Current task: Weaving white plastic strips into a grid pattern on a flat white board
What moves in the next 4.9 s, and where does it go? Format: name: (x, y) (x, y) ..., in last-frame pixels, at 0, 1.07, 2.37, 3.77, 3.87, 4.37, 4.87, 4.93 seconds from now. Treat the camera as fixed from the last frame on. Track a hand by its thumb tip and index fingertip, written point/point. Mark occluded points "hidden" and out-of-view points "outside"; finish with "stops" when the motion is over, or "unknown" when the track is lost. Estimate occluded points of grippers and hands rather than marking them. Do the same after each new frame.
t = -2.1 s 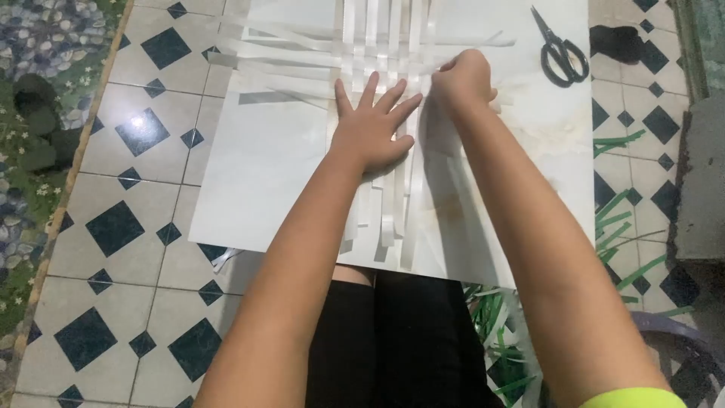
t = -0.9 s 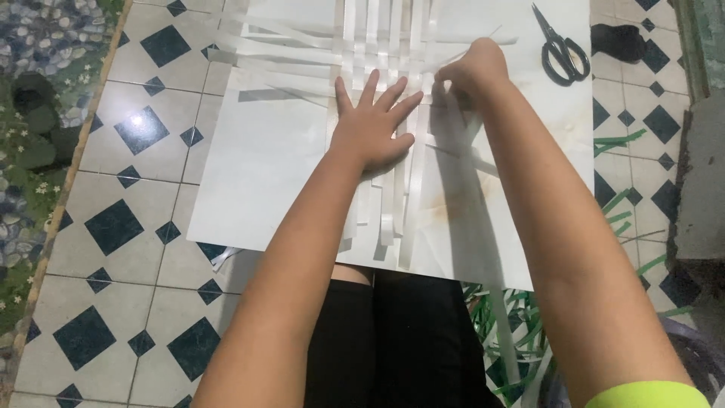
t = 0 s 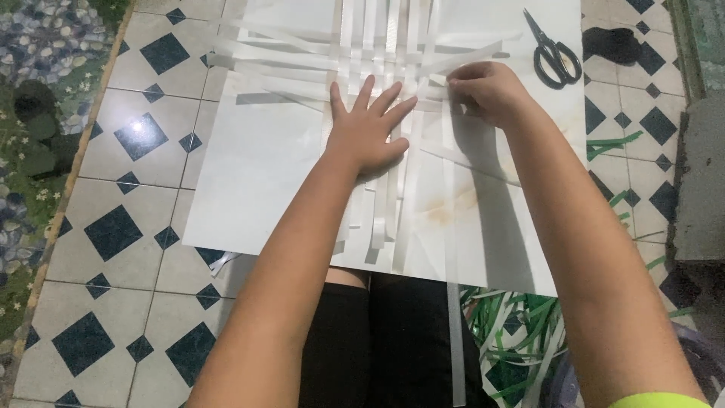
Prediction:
long white plastic strip: (450, 238) (453, 219) (424, 162) (430, 163) stops
left hand: (400, 139)/(415, 99) (402, 139)/(415, 100) (407, 128)/(418, 101) stops
right hand: (452, 84)/(447, 84) (449, 64)/(445, 61) (467, 15)/(461, 22) (462, 136)/(500, 103) (462, 131)/(502, 95) (472, 124)/(503, 95) (505, 126)/(536, 123) (504, 125)/(535, 124)

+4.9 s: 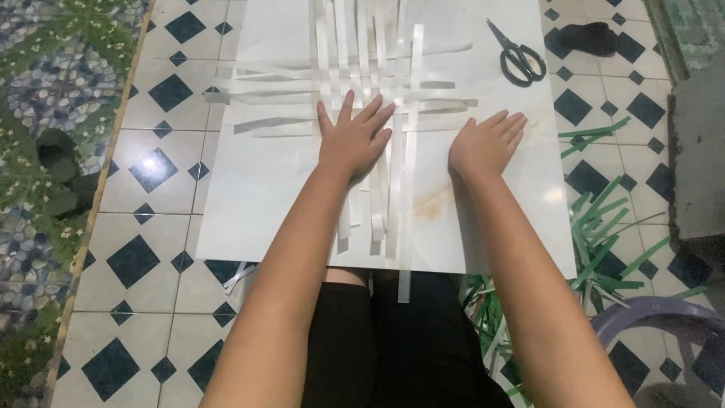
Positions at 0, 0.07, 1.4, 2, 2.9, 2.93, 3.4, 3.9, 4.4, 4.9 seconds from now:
long white plastic strip: (410, 162) (410, 162) (410, 162) (410, 162) (399, 161) (399, 162) (398, 173) (408, 174) (416, 173) (420, 178)
left hand: (390, 133)/(394, 109) (389, 133)/(394, 109) (381, 128)/(391, 108) (381, 127)/(392, 107) (378, 121)/(391, 101) stops
right hand: (476, 123)/(505, 118) (474, 123)/(504, 119) (466, 116)/(487, 114) (451, 113)/(450, 103) (422, 49)/(432, 34) (422, 50)/(433, 32) (429, 56)/(434, 46) (434, 52)/(431, 51) (423, 55)/(427, 51) (427, 54)/(433, 30)

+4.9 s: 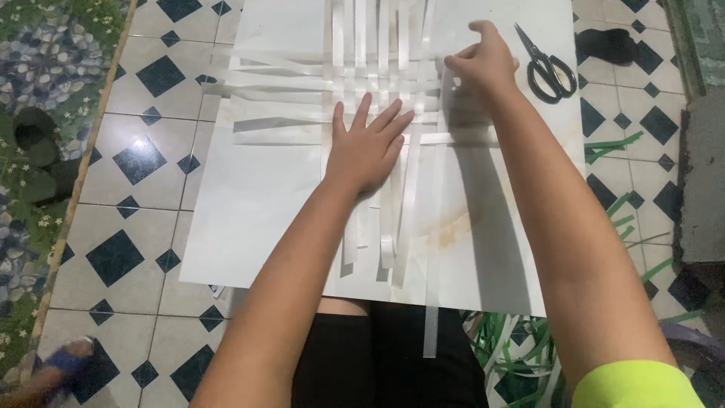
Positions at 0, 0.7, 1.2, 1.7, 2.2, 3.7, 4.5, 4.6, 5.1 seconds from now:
long white plastic strip: (436, 199) (496, 168) (478, 175) (482, 171) (426, 151) (422, 142) (425, 135) stops
right hand: (455, 60)/(462, 33) (455, 72)/(445, 60) (447, 58)/(468, 59) (456, 54)/(462, 53) (447, 73)/(464, 65) (423, 190)/(423, 159) (415, 181)/(421, 167) (406, 176)/(423, 160) (422, 184)/(424, 151)

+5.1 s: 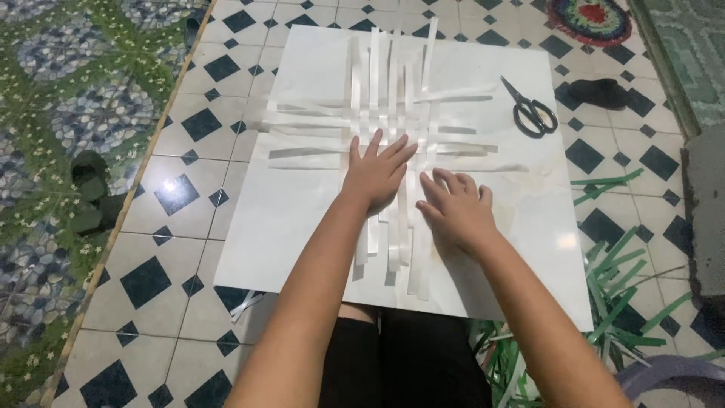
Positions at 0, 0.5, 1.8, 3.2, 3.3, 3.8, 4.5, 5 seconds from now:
left hand: (406, 164)/(416, 147) (406, 165)/(418, 148) (405, 167)/(417, 149) (337, 172)/(339, 148) (338, 172)/(340, 148) (340, 171)/(342, 147) (346, 168)/(343, 145) (347, 171)/(355, 153)

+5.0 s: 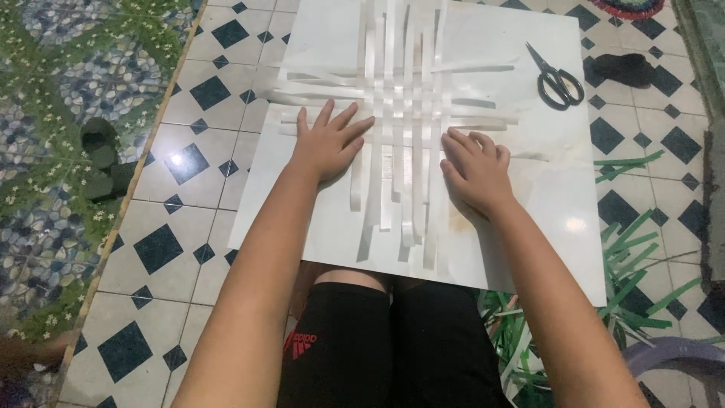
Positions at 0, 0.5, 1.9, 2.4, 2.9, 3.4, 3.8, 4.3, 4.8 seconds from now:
left hand: (362, 138)/(371, 120) (362, 138)/(370, 120) (347, 133)/(356, 110) (348, 133)/(357, 110) (350, 129)/(359, 112) (359, 121)/(360, 110) (347, 119)/(353, 98) (363, 93)/(356, 70) (361, 86)/(355, 65)
right hand: (443, 161)/(444, 139) (444, 155)/(449, 135) (447, 152)/(453, 131) (449, 152)/(458, 111) (453, 135)/(460, 112) (455, 128)/(461, 110) (451, 133)/(460, 110) (449, 107)/(458, 78) (444, 102)/(452, 86)

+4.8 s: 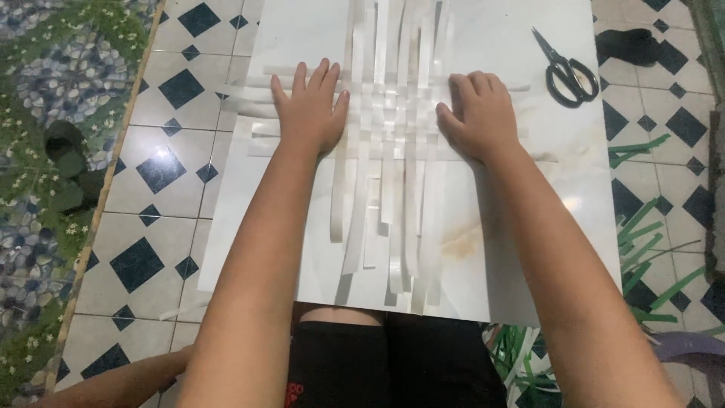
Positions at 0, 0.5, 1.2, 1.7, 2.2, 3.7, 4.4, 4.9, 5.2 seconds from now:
right hand: (442, 106)/(451, 86) (443, 106)/(448, 81) (444, 106)/(451, 82) (444, 106)/(447, 79) (445, 106)/(449, 85) (455, 102)/(452, 79) (468, 99)/(453, 79) stops

